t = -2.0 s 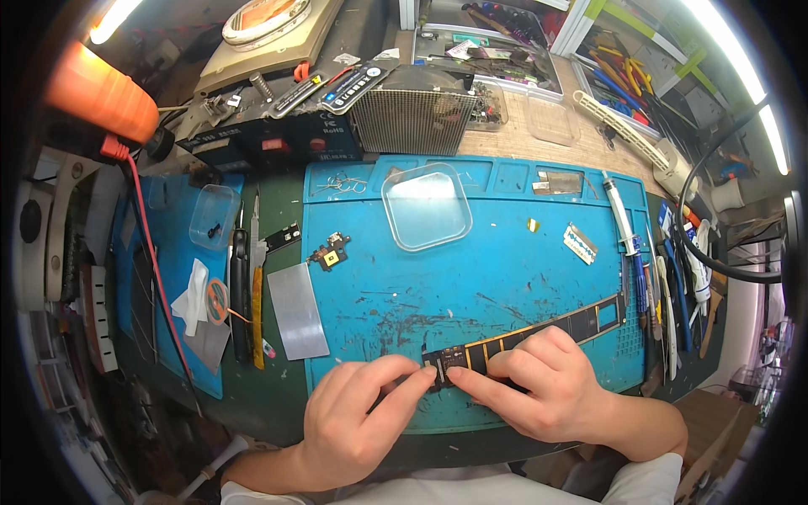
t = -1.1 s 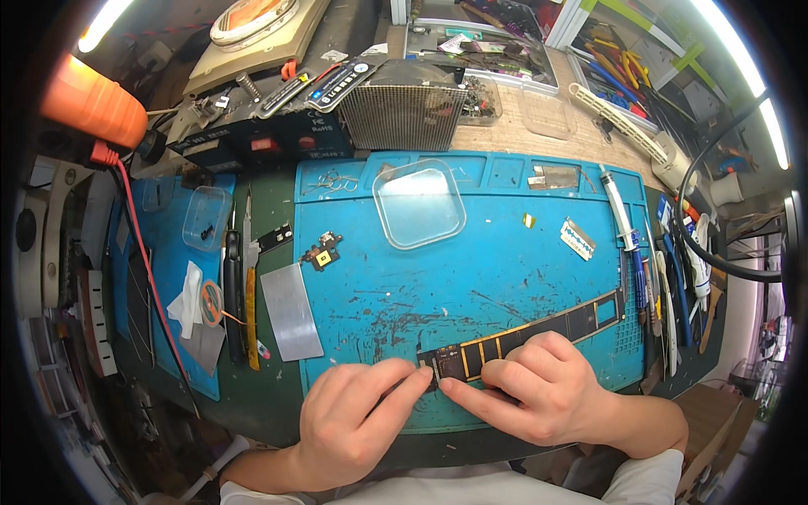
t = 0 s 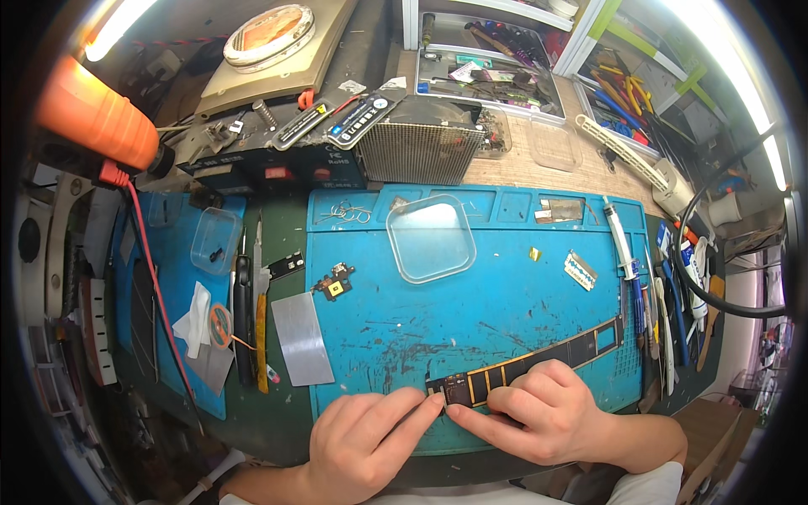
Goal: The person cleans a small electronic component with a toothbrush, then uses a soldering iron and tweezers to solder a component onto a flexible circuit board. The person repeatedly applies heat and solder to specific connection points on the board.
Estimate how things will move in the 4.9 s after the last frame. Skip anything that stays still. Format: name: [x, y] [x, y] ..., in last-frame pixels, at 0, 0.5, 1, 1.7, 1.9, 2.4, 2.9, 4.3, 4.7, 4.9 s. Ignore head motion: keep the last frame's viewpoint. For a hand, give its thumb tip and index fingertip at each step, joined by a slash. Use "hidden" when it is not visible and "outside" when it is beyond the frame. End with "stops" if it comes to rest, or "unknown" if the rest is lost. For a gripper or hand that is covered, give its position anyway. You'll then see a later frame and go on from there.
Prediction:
small flex connector component: [436, 391] [436, 391] [435, 390] [434, 389] [433, 390] [434, 388] [433, 388] [424, 389] [421, 395] [419, 395]
left hand: [404, 422]/[435, 399] [405, 423]/[436, 400] [402, 421]/[435, 398] [403, 421]/[434, 398] [401, 422]/[433, 398] [403, 425]/[431, 395] [402, 424]/[430, 393] [394, 415]/[424, 394] [401, 407]/[412, 390] [400, 408]/[408, 388]

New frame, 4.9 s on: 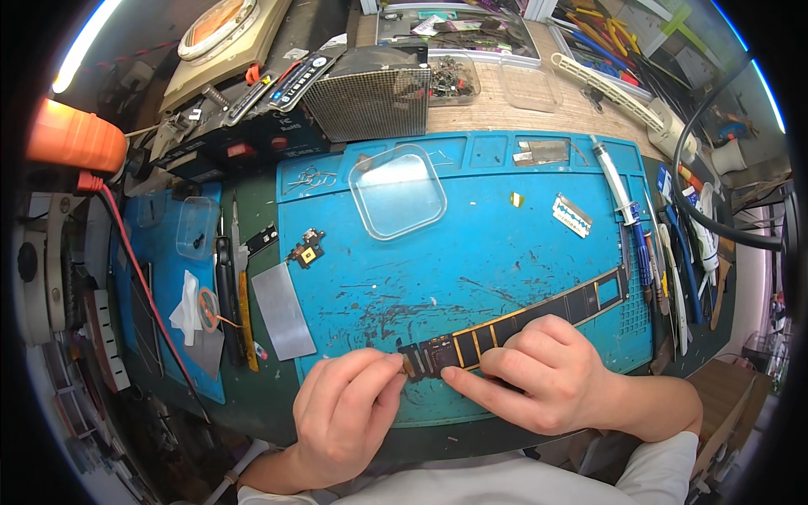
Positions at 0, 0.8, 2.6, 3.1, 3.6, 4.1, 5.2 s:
small flex connector component: [409, 362] [415, 364] [418, 360] [414, 359] [419, 384] [389, 406] [376, 413]
long black and gold flexible circuit board: [528, 317] [528, 318] [530, 316] [527, 317] [545, 338] stops
left hand: [393, 377]/[393, 356] [397, 380]/[403, 371] [393, 384]/[410, 365] [390, 383]/[408, 366] [365, 365]/[370, 364] [347, 362]/[346, 360] [310, 356]/[309, 342]
right hand: [494, 392]/[457, 370] [494, 391]/[461, 368] [496, 393]/[452, 373] [494, 393]/[450, 374] [496, 373]/[495, 361] [685, 285]/[684, 280] [712, 268]/[713, 262]

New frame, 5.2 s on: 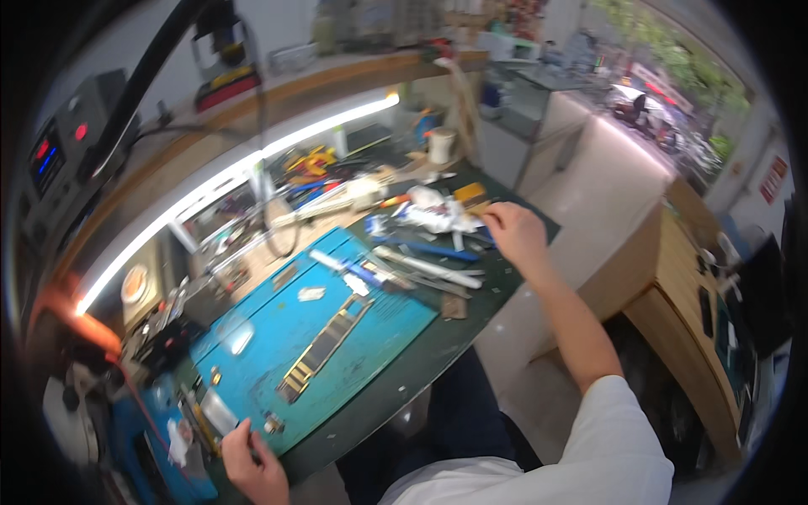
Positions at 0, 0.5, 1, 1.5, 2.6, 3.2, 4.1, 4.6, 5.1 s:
white toothbrush: [428, 268] [428, 268] [428, 268] [428, 268] hidden [376, 455] [375, 490] [373, 490] [372, 482]
small clear squeeze bottle: hidden hidden hidden hidden hidden outside outside outside [168, 478]
left hand: [250, 433]/[245, 423] [300, 476]/[290, 470] [222, 452]/[212, 443] [212, 467]/[198, 453] unknown
right hand: [487, 218]/[487, 213] [501, 228]/[498, 222] [497, 238]/[494, 229] [468, 260]/[465, 247] unknown

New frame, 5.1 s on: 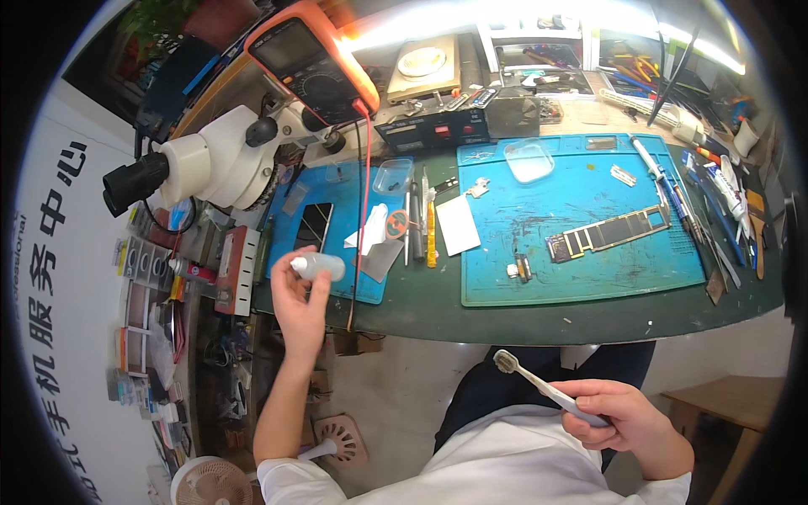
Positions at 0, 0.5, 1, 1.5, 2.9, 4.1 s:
small flex connector component: [520, 268] [520, 268] [521, 265] [521, 263] [532, 252] [542, 235]
white toothbrush: [550, 391] [607, 297] [583, 299] [586, 312] [704, 216] [704, 216]
left hand: [327, 276]/[303, 251] [372, 309]/[347, 277] [514, 341]/[510, 291] [515, 340]/[508, 295] [501, 291]/[511, 276] [523, 279]/[522, 257]
right hand: [583, 404]/[546, 386] [629, 334]/[624, 300] [619, 327]/[601, 298] [629, 334]/[605, 305] [677, 240]/[660, 198] [592, 271]/[579, 236]

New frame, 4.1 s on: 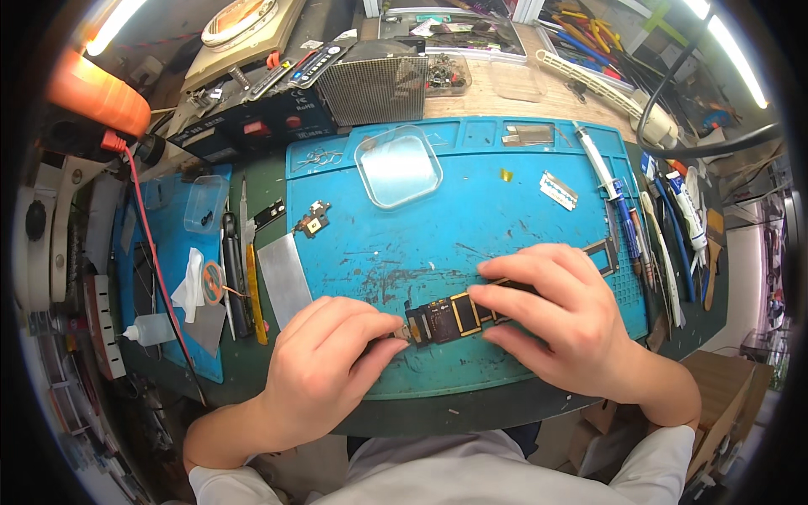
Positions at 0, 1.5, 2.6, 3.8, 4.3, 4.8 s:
left hand: [394, 345]/[390, 325] [387, 369]/[407, 346] stops
right hand: [497, 334]/[480, 298] [483, 365]/[456, 343] unknown

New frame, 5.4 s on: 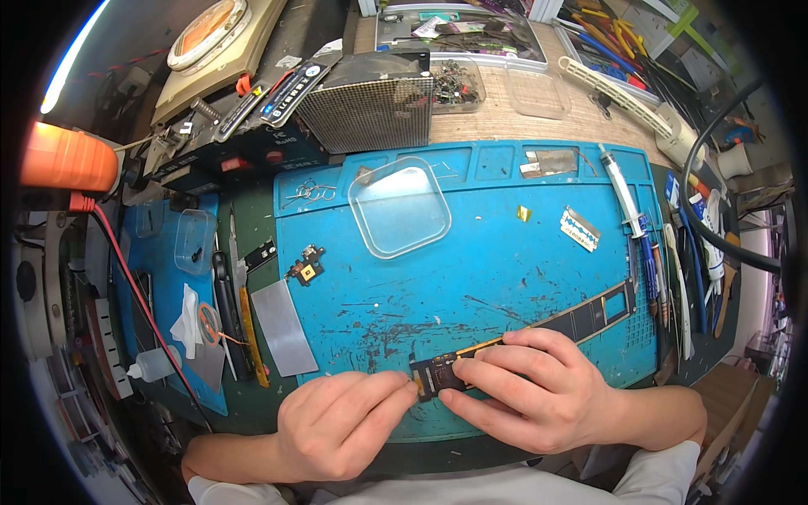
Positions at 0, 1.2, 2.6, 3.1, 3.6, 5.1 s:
left hand: [391, 402]/[406, 386] [391, 402]/[409, 386] [393, 404]/[409, 388] [393, 404]/[409, 388] [394, 403]/[410, 387] [391, 411]/[423, 383]

